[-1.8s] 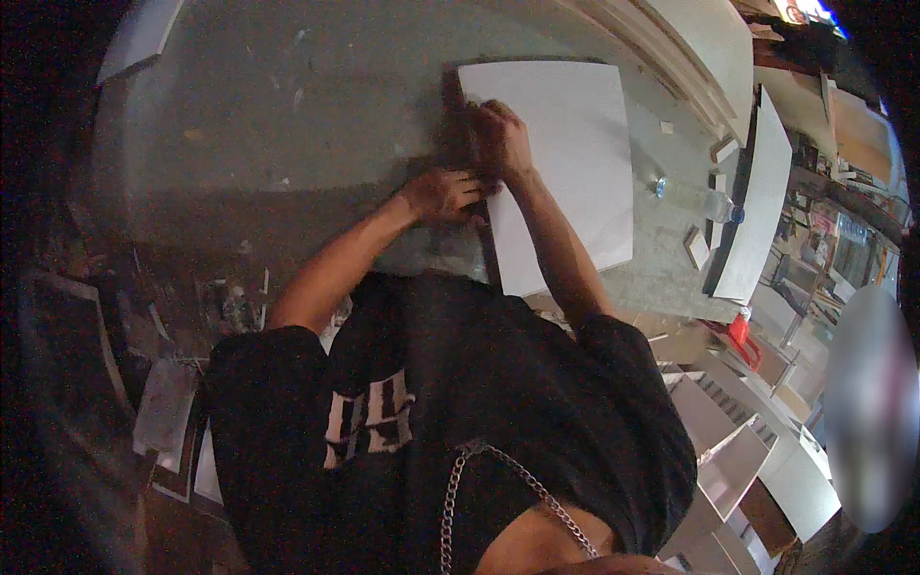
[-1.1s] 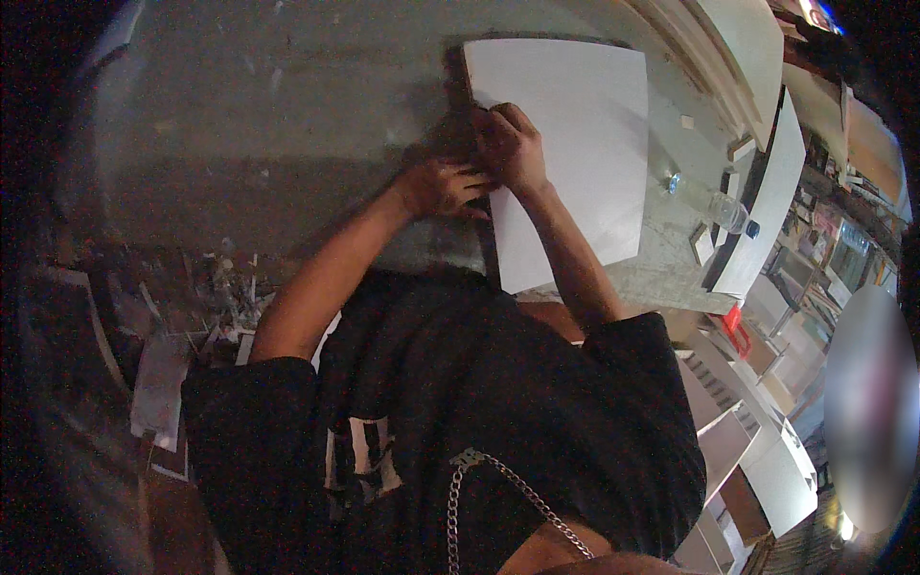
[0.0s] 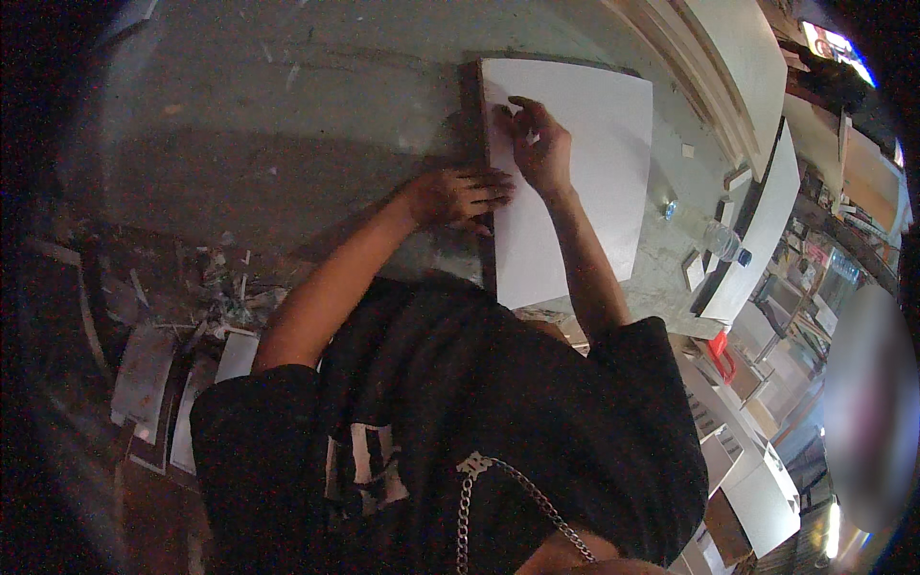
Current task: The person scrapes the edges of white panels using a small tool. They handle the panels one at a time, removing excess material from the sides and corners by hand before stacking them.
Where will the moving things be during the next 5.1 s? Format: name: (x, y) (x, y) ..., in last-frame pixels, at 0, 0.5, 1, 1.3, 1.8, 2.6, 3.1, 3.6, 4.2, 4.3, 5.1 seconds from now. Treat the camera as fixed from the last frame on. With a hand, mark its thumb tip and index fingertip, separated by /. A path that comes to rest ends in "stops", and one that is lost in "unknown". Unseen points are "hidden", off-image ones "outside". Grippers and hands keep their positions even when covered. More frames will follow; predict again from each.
small crumpled rubbing pad: (506, 112) (493, 111) (497, 73) (498, 67) (497, 97) (494, 91) (499, 59) (498, 89) (547, 61) (546, 64) (502, 55)
left hand: (487, 232)/(508, 197) (484, 233)/(504, 198) (490, 232)/(510, 197) (491, 231)/(513, 195) (488, 234)/(512, 197) (485, 233)/(508, 198) (490, 230)/(513, 197) (489, 235)/(511, 197) (491, 227)/(508, 195) (507, 220)/(521, 188) (553, 174)/(561, 144)
right hand: (508, 118)/(506, 110) (491, 115)/(489, 111) (492, 91)/(491, 85) (494, 81)/(497, 79) (494, 97)/(495, 91) (496, 98)/(489, 86) (495, 77)/(495, 69) (494, 99)/(494, 90) (549, 59)/(550, 60) (548, 64)/(549, 63) (513, 60)/(503, 53)

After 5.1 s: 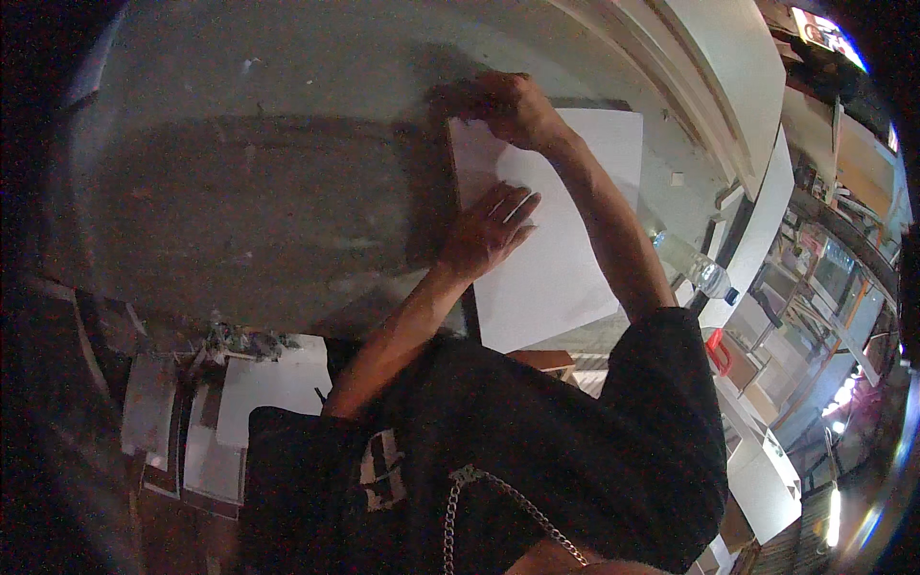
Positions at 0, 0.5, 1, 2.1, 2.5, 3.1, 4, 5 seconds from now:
small crumpled rubbing pad: (466, 106) (487, 107) (449, 110) (491, 124) (457, 124) (461, 116) (463, 124) (455, 132)
left hand: (529, 229)/(534, 199) (530, 231)/(531, 198) (529, 231)/(532, 199) (517, 235)/(525, 210) (517, 242)/(529, 225) (522, 241)/(535, 216) (531, 245)/(546, 217) (524, 249)/(534, 228)
right hand: (478, 111)/(467, 105) (484, 105)/(467, 98) (454, 111)/(439, 102) (499, 129)/(489, 120) (457, 146)/(453, 134) (455, 142)/(448, 116) (458, 139)/(453, 130) (457, 145)/(453, 134)

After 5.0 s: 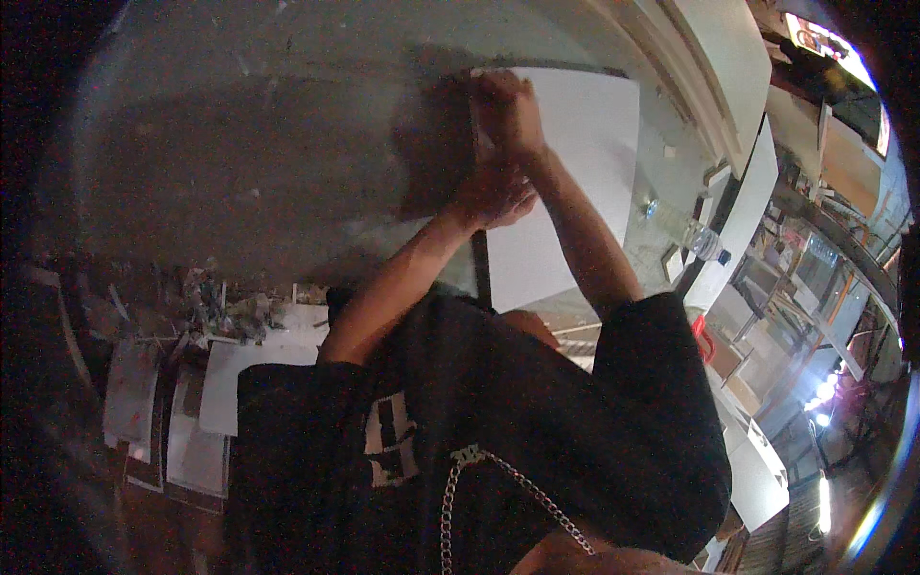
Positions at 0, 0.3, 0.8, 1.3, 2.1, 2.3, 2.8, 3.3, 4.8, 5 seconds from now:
small crumpled rubbing pad: (480, 83) (488, 89) (479, 75) (598, 155) (527, 175) (502, 115) (480, 77) (482, 81) (571, 100) (564, 149)
left hand: (535, 201)/(548, 179) (537, 195)/(550, 171) (531, 197)/(543, 175) (475, 97)/(455, 66) (397, 21)/(393, 30) (463, 131)/(453, 117) (503, 200)/(500, 179) (500, 200)/(497, 183) (469, 106)/(454, 84) (470, 71)/(458, 43)
right hand: (481, 95)/(478, 85) (482, 101)/(479, 95) (470, 84)/(475, 76) (593, 156)/(586, 162) (530, 178)/(527, 169) (496, 122)/(493, 109) (476, 99)/(470, 86) (477, 90)/(476, 86) (558, 89)/(559, 101) (565, 142)/(562, 150)

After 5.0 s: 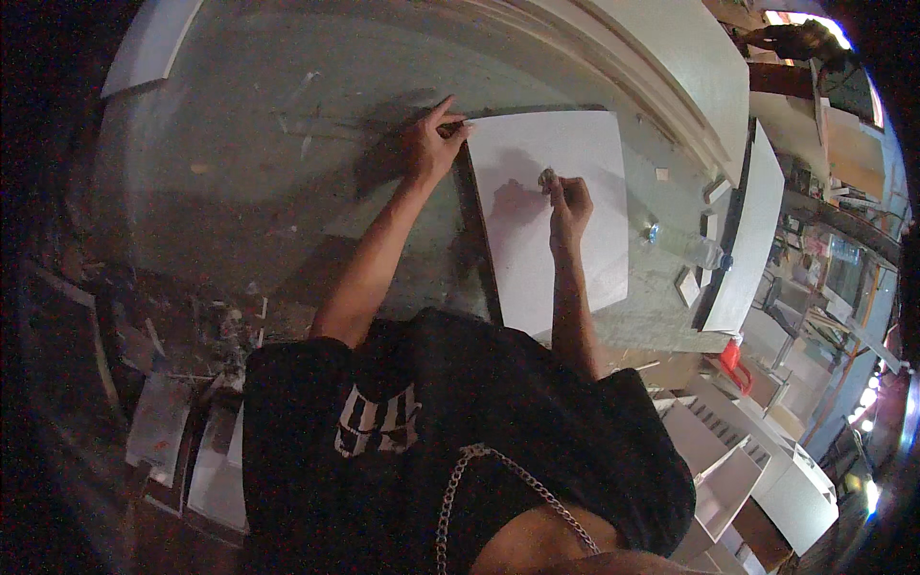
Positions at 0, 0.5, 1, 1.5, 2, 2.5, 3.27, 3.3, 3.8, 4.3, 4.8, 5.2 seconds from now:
small white panel: (549, 218) (549, 218) (549, 218) (549, 218) (549, 218) (549, 221) (540, 203) (537, 201) (329, 142) (105, 144) (100, 79) (115, 53)
small crumpled rubbing pad: (546, 178) (507, 124) (533, 117) (568, 186) (575, 366) (645, 301) (640, 316) stops
left hand: (468, 126)/(455, 102) (435, 108)/(418, 97) (364, 172)/(341, 154) (391, 204)/(373, 176) (469, 265)/(466, 261) (469, 304)/(451, 283) (474, 261)/(455, 258) (477, 262)/(457, 262) (270, 289)/(269, 259) (90, 279)/(102, 234) (96, 244)/(115, 225) (94, 224)/(117, 213)
right hand: (554, 176)/(554, 184) (503, 131)/(506, 126) (515, 118)/(514, 116) (545, 184)/(547, 175) (566, 359)/(570, 354) (634, 288)/(638, 285) (612, 235)/(603, 240) (611, 235)/(604, 240) (473, 209)/(467, 213) (207, 26)/(230, 15) (179, 43)/outside (165, 7)/outside

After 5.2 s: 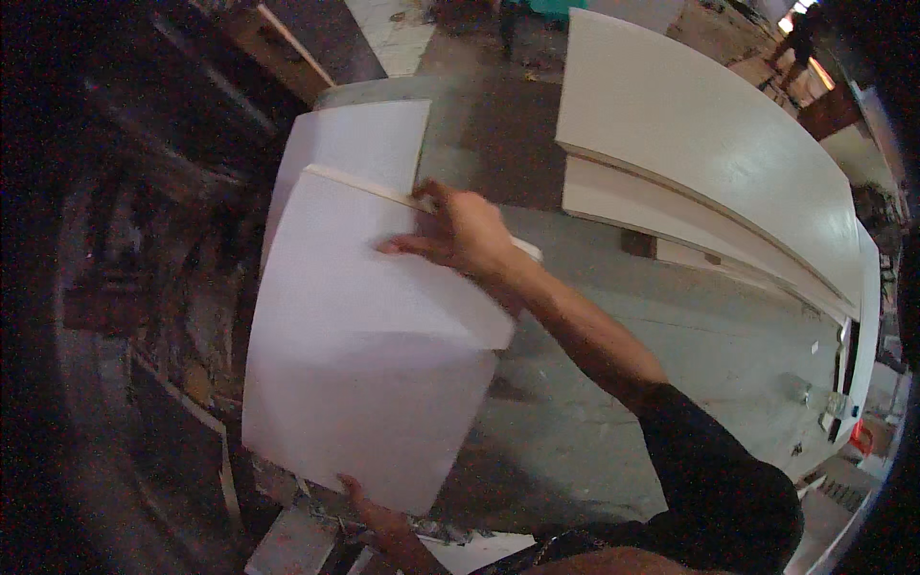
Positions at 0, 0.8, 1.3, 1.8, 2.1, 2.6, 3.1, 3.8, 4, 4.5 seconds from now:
small white panel: (377, 338) (350, 204) (348, 237) stops
left hand: (333, 470)/(350, 448) (314, 287)/(323, 273) (386, 303)/(389, 292) (597, 520)/(595, 513) (566, 519)/(562, 514) (568, 525)/(562, 521) (568, 524)/(563, 520) (626, 552)/(627, 542) (627, 535)/(623, 537) (622, 525)/(622, 534)
right hand: (403, 243)/(429, 191) (672, 485)/(678, 479) (616, 521)/(623, 515) (623, 537)/(627, 524) (633, 557)/(637, 551) outside/(632, 569) outside/(631, 574) (634, 551)/(637, 536) (640, 556)/(641, 541) (646, 555)/(645, 554)

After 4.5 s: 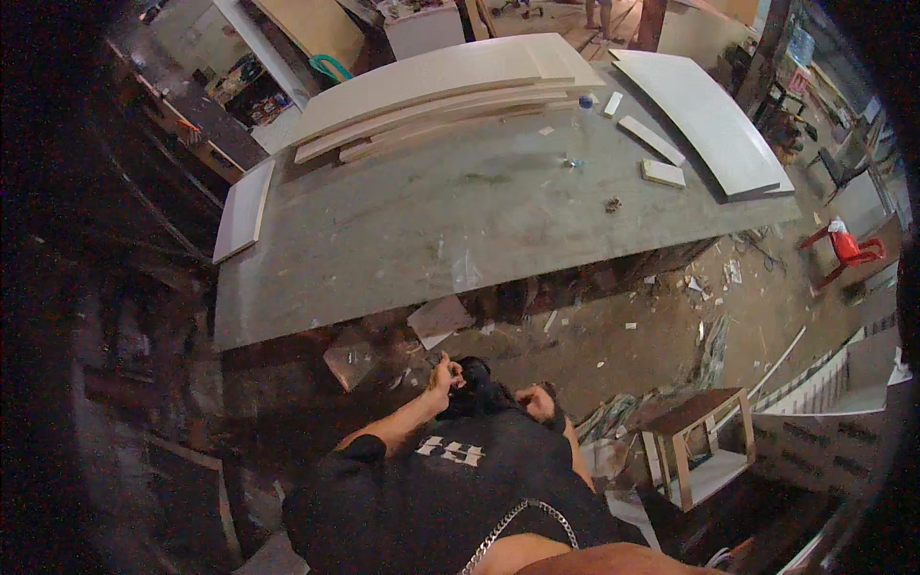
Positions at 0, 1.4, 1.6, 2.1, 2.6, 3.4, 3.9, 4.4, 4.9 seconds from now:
long cream panel: (424, 83) (411, 92) (406, 92) (400, 134) (365, 197) (438, 279) (424, 264) (445, 269) (476, 240)
left hand: (434, 355)/(452, 376) (338, 141)/(326, 155) (335, 139)/(319, 151) (308, 190)/(312, 193) (283, 304)/(269, 308) (307, 357)/(313, 349) (309, 333)/(320, 340) (309, 332)/(311, 338) (414, 250)/(397, 242)
right hand: (514, 411)/(511, 409) (539, 97)/(556, 93) (542, 99)/(568, 91) (561, 97)/(572, 100) (472, 154)/(486, 163) (593, 243)/(602, 251) (602, 227)/(613, 243) (609, 224)/(619, 227) (603, 205)/(602, 206)

